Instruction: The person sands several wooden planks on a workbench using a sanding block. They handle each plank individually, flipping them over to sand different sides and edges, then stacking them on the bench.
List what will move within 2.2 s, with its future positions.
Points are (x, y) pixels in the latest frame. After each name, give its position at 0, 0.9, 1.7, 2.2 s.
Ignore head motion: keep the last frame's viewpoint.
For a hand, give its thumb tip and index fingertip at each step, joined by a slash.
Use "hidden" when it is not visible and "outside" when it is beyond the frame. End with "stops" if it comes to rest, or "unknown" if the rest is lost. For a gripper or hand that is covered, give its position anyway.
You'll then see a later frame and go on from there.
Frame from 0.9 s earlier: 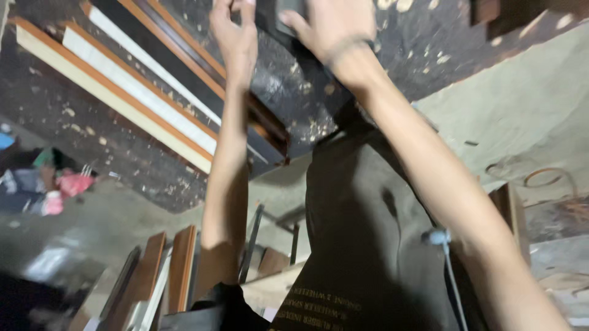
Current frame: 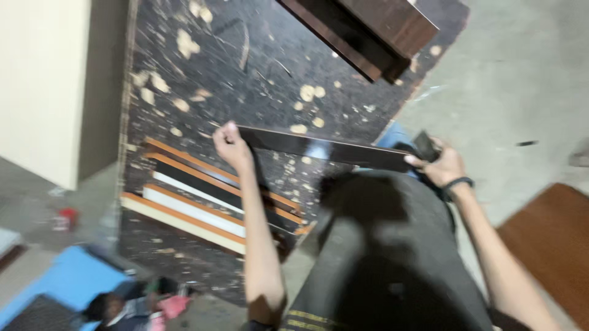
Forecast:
long dark brown plank: (322, 150) (304, 16) (305, 5) (305, 5)
flat grey sanding block: (425, 146) (472, 10) (502, 27) (320, 82)
left hand: (231, 122)/(232, 125) outside outside (391, 182)/(394, 166)
right hand: (410, 157)/(425, 140) (450, 14)/outside (470, 29)/outside (322, 116)/(332, 58)

